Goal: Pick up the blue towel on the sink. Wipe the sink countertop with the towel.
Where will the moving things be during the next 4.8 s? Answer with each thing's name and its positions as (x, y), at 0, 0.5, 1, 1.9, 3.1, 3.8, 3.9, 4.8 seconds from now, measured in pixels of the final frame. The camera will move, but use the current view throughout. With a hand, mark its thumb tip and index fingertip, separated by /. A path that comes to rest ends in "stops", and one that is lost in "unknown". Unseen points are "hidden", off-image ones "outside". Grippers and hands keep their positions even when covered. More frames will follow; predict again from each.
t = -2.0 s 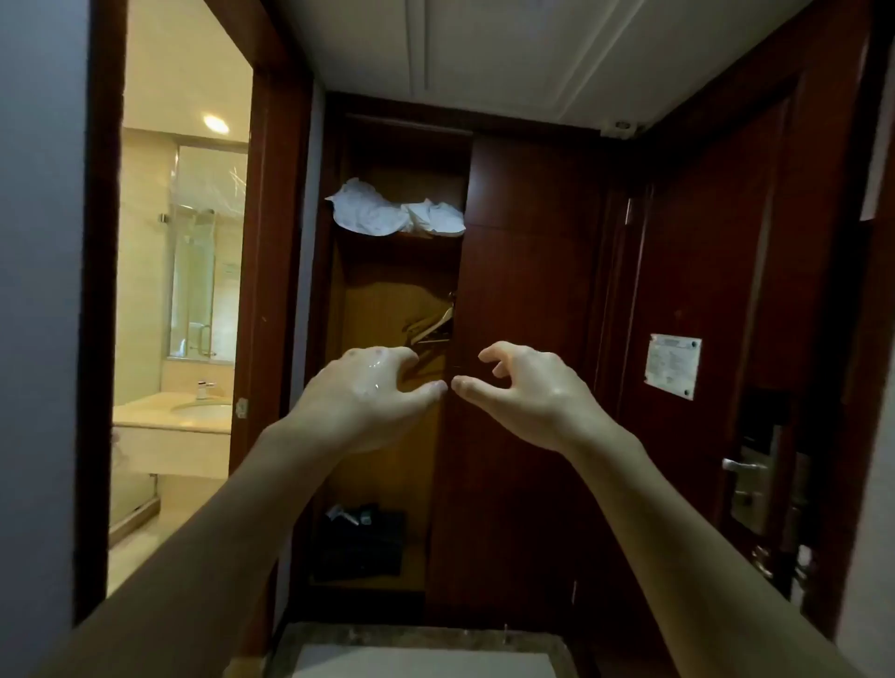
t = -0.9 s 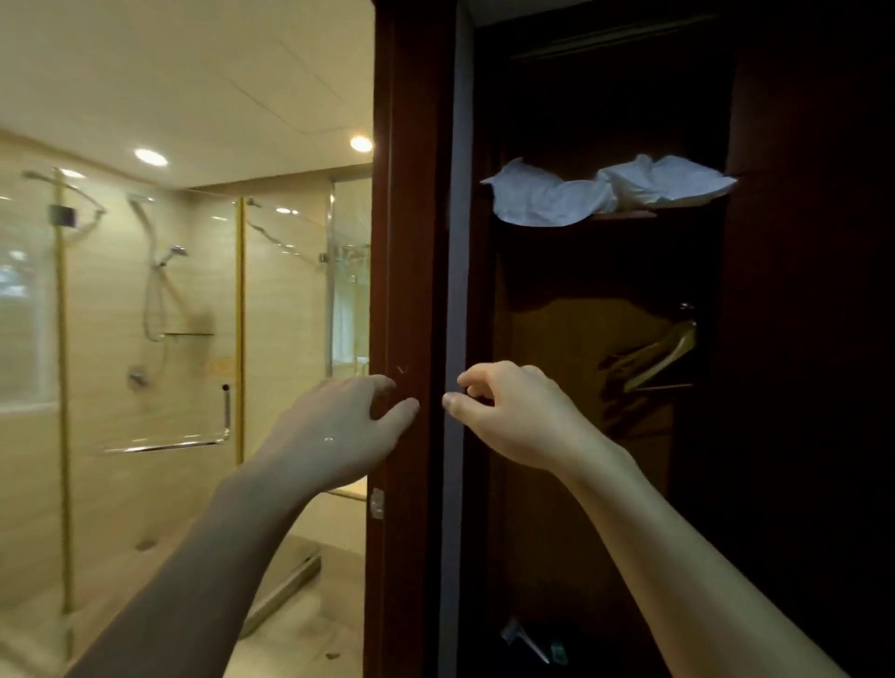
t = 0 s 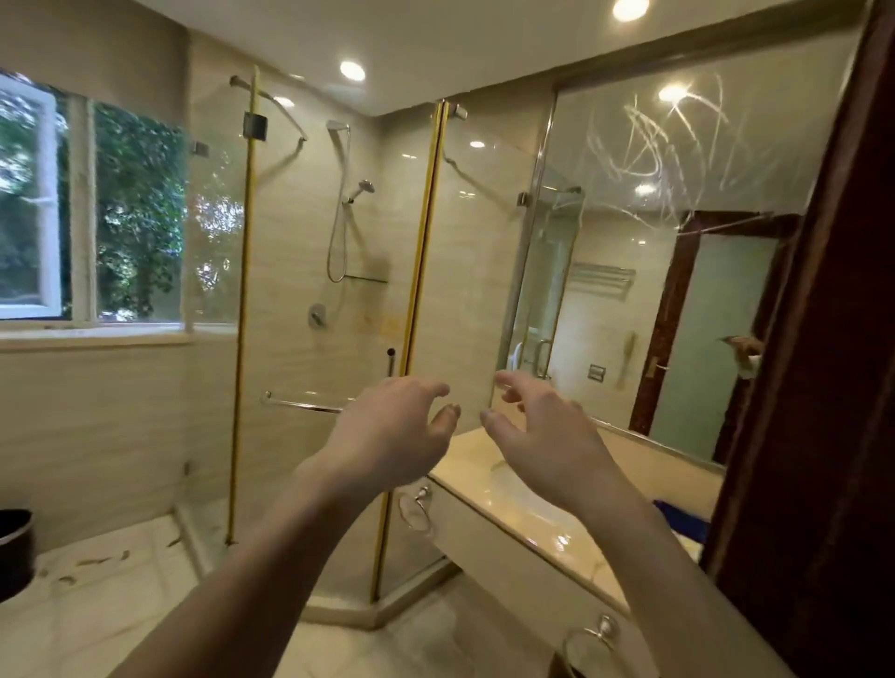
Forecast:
blue towel: (684, 521) (684, 521) (684, 521) (684, 521) (674, 500) (618, 508) (612, 510) (564, 497)
left hand: (464, 403)/(457, 380) (454, 358)/(450, 343) (525, 359)/(526, 351) (653, 487)/(653, 485) (648, 478)/(660, 502) (602, 484)/(602, 505) (595, 483)/(598, 501) (562, 466)/(571, 467)
right hand: (480, 405)/(489, 364) (474, 359)/(479, 350) (537, 367)/(544, 362) (676, 507)/(672, 506) (678, 478)/(680, 479) (620, 474)/(631, 488) (616, 484)/(625, 492) (576, 483)/(577, 487)

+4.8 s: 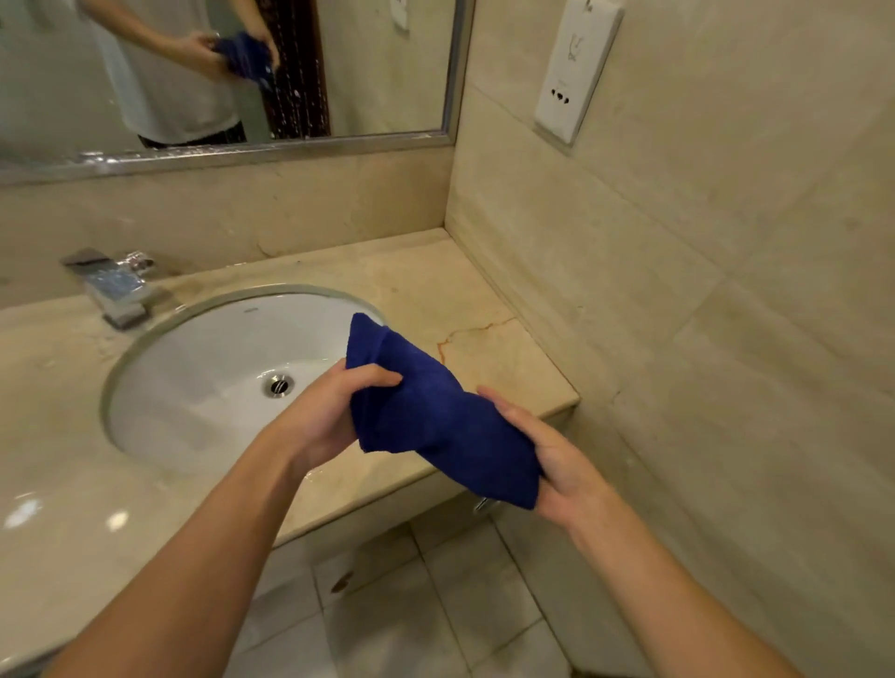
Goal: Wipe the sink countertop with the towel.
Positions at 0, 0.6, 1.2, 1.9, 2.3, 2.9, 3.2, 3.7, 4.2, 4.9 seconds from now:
blue towel: (439, 417) (460, 384) (458, 394) (467, 395) (470, 396) (464, 394) (465, 395) (464, 396) (465, 378) (380, 180)
left hand: (404, 376)/(412, 355) (435, 352)/(401, 323) (453, 381)/(444, 355) (463, 375)/(451, 361) (457, 373)/(453, 360) (453, 367)/(454, 353) (452, 365)/(455, 356) (450, 362)/(456, 353) (443, 341)/(447, 337) (342, 103)/(370, 119)
right hand: (492, 401)/(469, 391) (497, 371)/(498, 357) (481, 364)/(491, 369) (487, 368)/(504, 368) (489, 378)/(506, 376) (483, 383)/(506, 378) (482, 381)/(503, 377) (487, 381)/(504, 381) (488, 352)/(504, 352) (427, 97)/(457, 96)

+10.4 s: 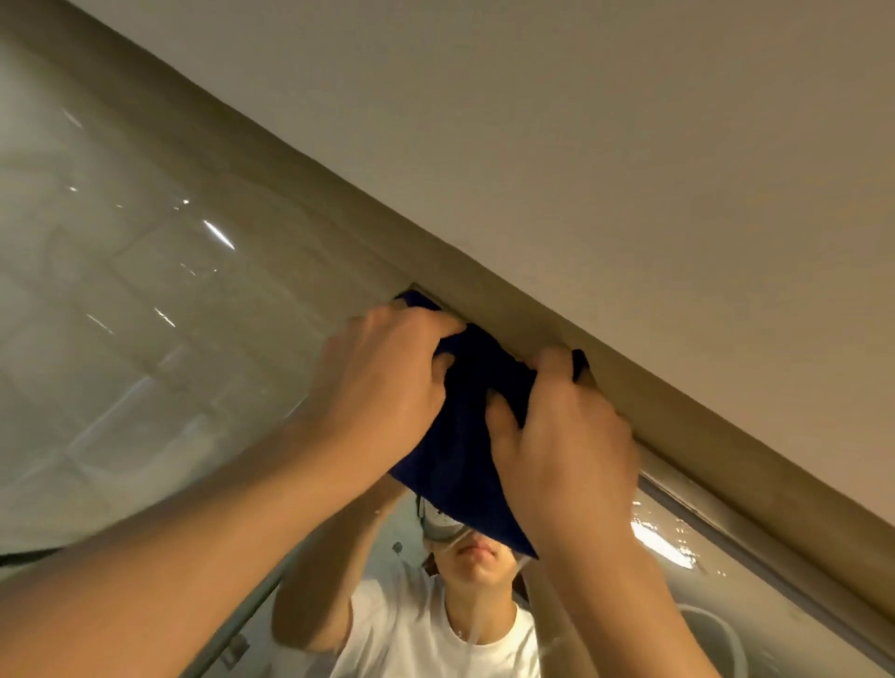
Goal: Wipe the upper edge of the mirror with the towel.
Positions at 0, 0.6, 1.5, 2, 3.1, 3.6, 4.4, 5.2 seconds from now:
blue towel: (473, 417) (543, 472) (659, 565) (555, 497) outside (693, 605) outside outside
left hand: (446, 339)/(477, 308) (509, 369)/(536, 337) (626, 451)/(645, 425) (557, 416)/(564, 384) outside (692, 515)/(715, 482) outside outside
right hand: (489, 378)/(521, 364) (553, 421)/(580, 414) (676, 509)/(690, 494) (589, 455)/(604, 433) outside (754, 565)/(758, 527) outside outside

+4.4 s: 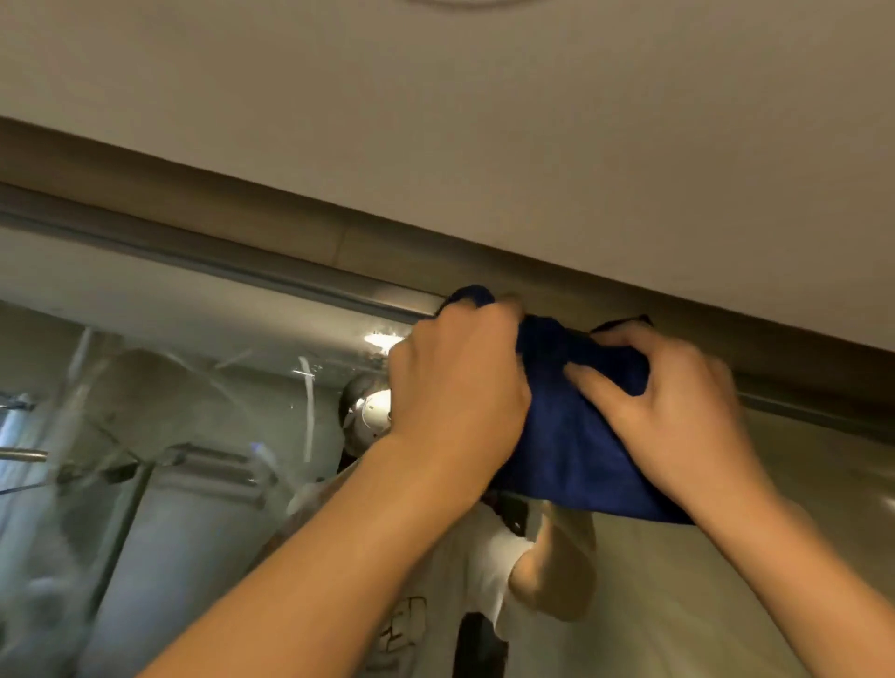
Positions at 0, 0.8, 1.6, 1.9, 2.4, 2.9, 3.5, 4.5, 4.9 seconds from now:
blue towel: (565, 415) (718, 448) (626, 431) (828, 481) outside outside (839, 485) (783, 470) outside
left hand: (517, 326)/(518, 293) (665, 378)/(658, 348) (601, 369)/(609, 328) (797, 410)/(797, 384) outside (890, 436)/(885, 410) (830, 421)/(846, 397) (774, 401)/(782, 380) outside
right hand: (558, 362)/(569, 335) (712, 395)/(711, 372) (652, 373)/(669, 351) (838, 429)/(859, 415) outside outside (873, 438)/(890, 412) (809, 420)/(831, 386) outside

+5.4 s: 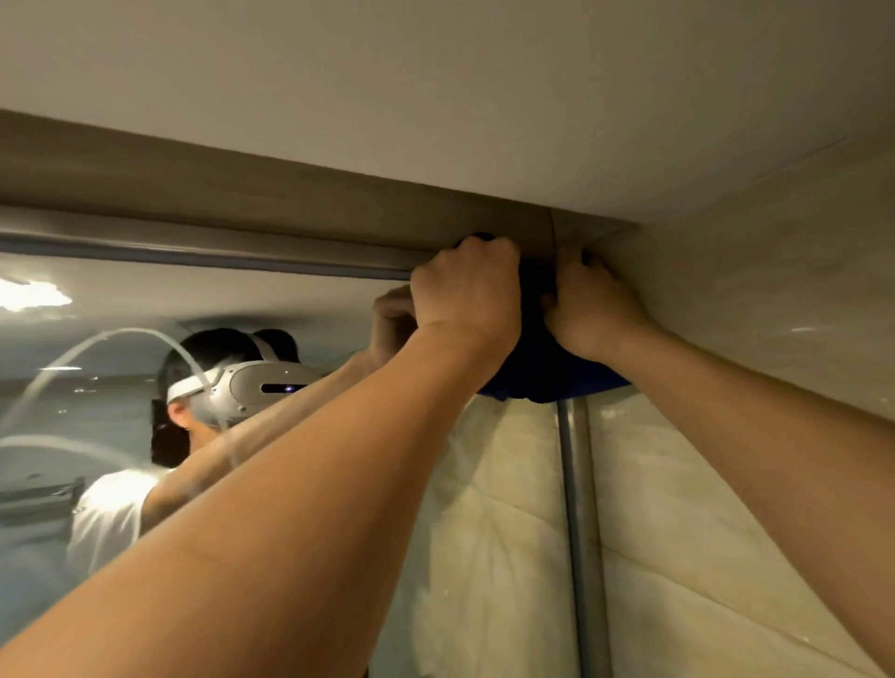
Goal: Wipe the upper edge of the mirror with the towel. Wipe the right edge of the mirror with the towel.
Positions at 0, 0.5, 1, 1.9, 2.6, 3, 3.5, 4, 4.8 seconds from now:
blue towel: (537, 333) (585, 321) (576, 343) (600, 315) (598, 437) (596, 341) (587, 428) (586, 393) (601, 591)
left hand: (495, 274)/(503, 268) (570, 326)/(551, 299) (570, 352)/(562, 351) (556, 317)/(533, 281) (574, 436)/(560, 414) (557, 348)/(534, 321) (579, 446)/(556, 412) (572, 417)/(540, 392) (606, 614)/(581, 586)
right hand: (541, 293)/(554, 261) (575, 276)/(572, 248) (564, 304)/(552, 282) (597, 293)/(568, 245) (580, 420)/(559, 386) (576, 300)/(563, 267) (568, 391)/(565, 369) (576, 351)/(563, 322) (593, 537)/(578, 509)

